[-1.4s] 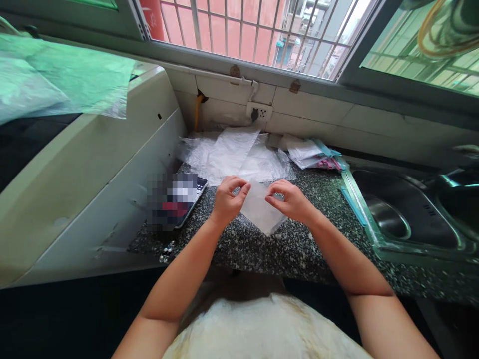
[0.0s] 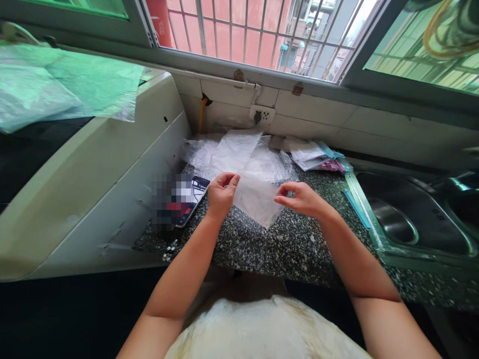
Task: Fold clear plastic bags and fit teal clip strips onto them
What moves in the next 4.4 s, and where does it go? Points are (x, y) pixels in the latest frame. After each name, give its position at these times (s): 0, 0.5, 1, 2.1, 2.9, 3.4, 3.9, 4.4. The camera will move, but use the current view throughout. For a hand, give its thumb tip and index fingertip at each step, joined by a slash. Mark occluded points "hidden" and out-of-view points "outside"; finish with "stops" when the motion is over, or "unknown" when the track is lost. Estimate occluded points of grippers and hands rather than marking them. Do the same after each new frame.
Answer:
small clear plastic bag: (257, 200) (257, 197) (255, 195) (262, 205) (263, 204) (267, 211) (269, 207) (269, 212)
left hand: (239, 175)/(238, 179) (238, 174)/(237, 178) (236, 173)/(235, 177) (249, 183)/(248, 187) (250, 184)/(248, 188) (258, 190)/(256, 196) (260, 190)/(255, 195) (263, 195)/(259, 201)

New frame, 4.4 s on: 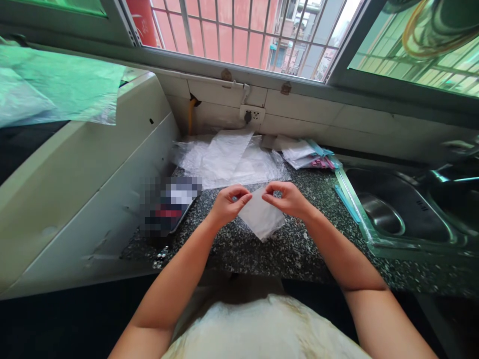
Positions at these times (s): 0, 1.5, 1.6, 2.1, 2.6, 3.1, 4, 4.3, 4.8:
small clear plastic bag: (261, 212) (261, 212) (262, 210) (270, 203) (277, 193) (274, 197) (255, 206) stops
left hand: (254, 195)/(250, 202) (255, 200)/(254, 200) (256, 202)/(255, 198) (261, 207)/(258, 215) (262, 211)/(253, 217) (259, 205)/(256, 197) (257, 198)/(253, 201) stops
right hand: (262, 196)/(266, 199) (264, 196)/(266, 200) (267, 192)/(269, 197) (281, 180)/(281, 184) (292, 171)/(293, 175) (285, 179)/(287, 182) (305, 168)/(305, 167) (349, 196)/(349, 198) (344, 207)/(348, 208)

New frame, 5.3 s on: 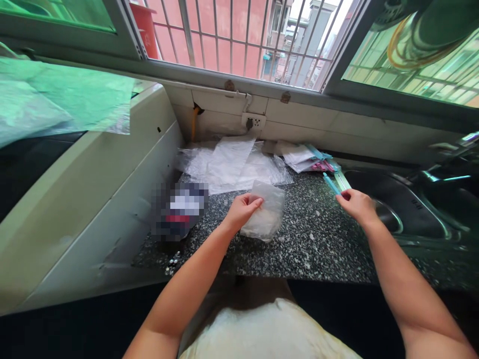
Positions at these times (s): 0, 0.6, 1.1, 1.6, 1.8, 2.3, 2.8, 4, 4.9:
small clear plastic bag: (263, 211) (262, 211) (262, 217) (261, 218) (261, 218) (260, 220) stops
teal hinged clip strip: (329, 200) (282, 192) (280, 196) (278, 197) (278, 197) (278, 201) stops
left hand: (264, 200)/(261, 205) (263, 201)/(262, 202) (263, 205)/(261, 207) (265, 205)/(262, 205) (266, 201)/(259, 206) (259, 188)/(261, 205) (261, 190)/(259, 207) (259, 192)/(256, 206) (255, 189)/(255, 205)

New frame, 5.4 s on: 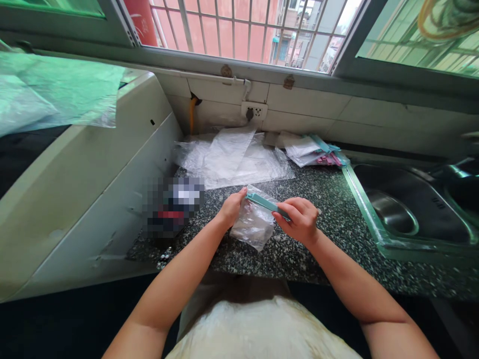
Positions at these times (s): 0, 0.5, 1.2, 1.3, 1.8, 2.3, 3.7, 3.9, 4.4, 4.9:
small clear plastic bag: (253, 219) (253, 218) (251, 213) (251, 213) (251, 210) stops
teal hinged clip strip: (269, 204) (272, 204) (287, 202) (288, 201) (290, 197) (292, 190) (289, 187) (293, 194) (296, 197) (298, 196)
left hand: (248, 185)/(249, 201) (248, 184)/(248, 198) (241, 180)/(242, 193) (240, 180)/(241, 191) (237, 177)/(239, 189) (231, 177)/(235, 185) (232, 176)/(234, 182) (235, 177)/(238, 184) (235, 177)/(239, 185) (247, 190)/(242, 191)
right hand: (274, 211)/(276, 208) (281, 211)/(282, 206) (296, 204)/(298, 201) (297, 203)/(300, 199) (304, 200)/(305, 195) (308, 193)/(307, 189) (305, 189)/(302, 185) (290, 198)/(293, 186) (286, 197)/(287, 195) (288, 196)/(289, 194)

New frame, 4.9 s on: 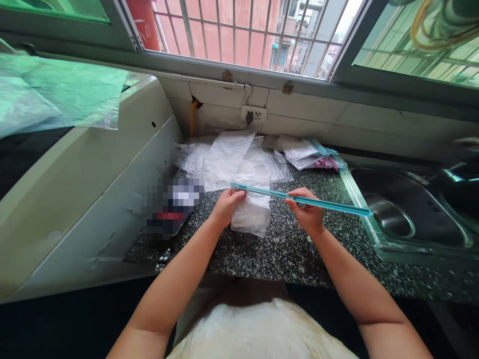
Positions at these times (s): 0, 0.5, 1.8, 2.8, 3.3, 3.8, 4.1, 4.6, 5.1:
small clear plastic bag: (251, 210) (258, 212) (255, 221) (254, 215) stops
teal hinged clip strip: (297, 198) (295, 196) (294, 202) (290, 206) (288, 205) (285, 203) (281, 204) (268, 199) (258, 197)
left hand: (246, 192)/(242, 194) (253, 200)/(249, 200) (252, 193)/(252, 199) (252, 190)/(249, 198) (248, 190)/(245, 196) unknown
right hand: (287, 198)/(288, 197) (287, 195)/(288, 194) (283, 201)/(284, 200) (279, 205)/(281, 203) (278, 206)/(282, 203) (286, 205)/(287, 204) (284, 207)/(285, 205) (281, 208)/(280, 203) (278, 208)/(275, 203)

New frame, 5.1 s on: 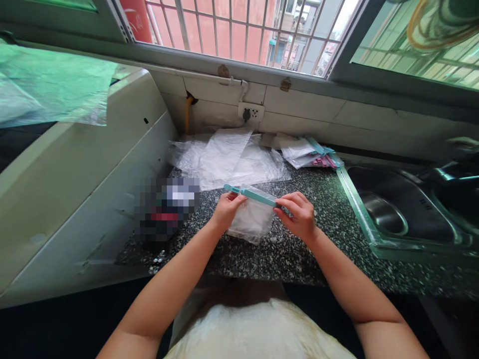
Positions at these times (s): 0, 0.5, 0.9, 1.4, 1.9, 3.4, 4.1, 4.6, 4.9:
small clear plastic bag: (251, 214) (250, 217) (250, 218) (249, 219) (249, 220) (243, 235) (244, 237) (246, 237) (253, 234)
teal hinged clip strip: (255, 196) (255, 196) (255, 196) (254, 195) (253, 196) (259, 216) (261, 219) (262, 221) (261, 210)
left hand: (248, 196)/(245, 199) (251, 197)/(244, 203) (250, 197)/(246, 202) (248, 197)/(246, 201) (249, 194)/(248, 196) (256, 200)/(244, 208) (259, 204)/(242, 211) (260, 203)/(241, 212) (260, 202)/(248, 209)
right hand: (275, 207)/(273, 203) (271, 208)/(268, 204) (269, 208)/(269, 205) (269, 208)/(269, 205) (270, 208)/(268, 205) (257, 222)/(269, 225) (258, 220)/(263, 224) (260, 219)/(264, 223) (265, 213)/(265, 216)

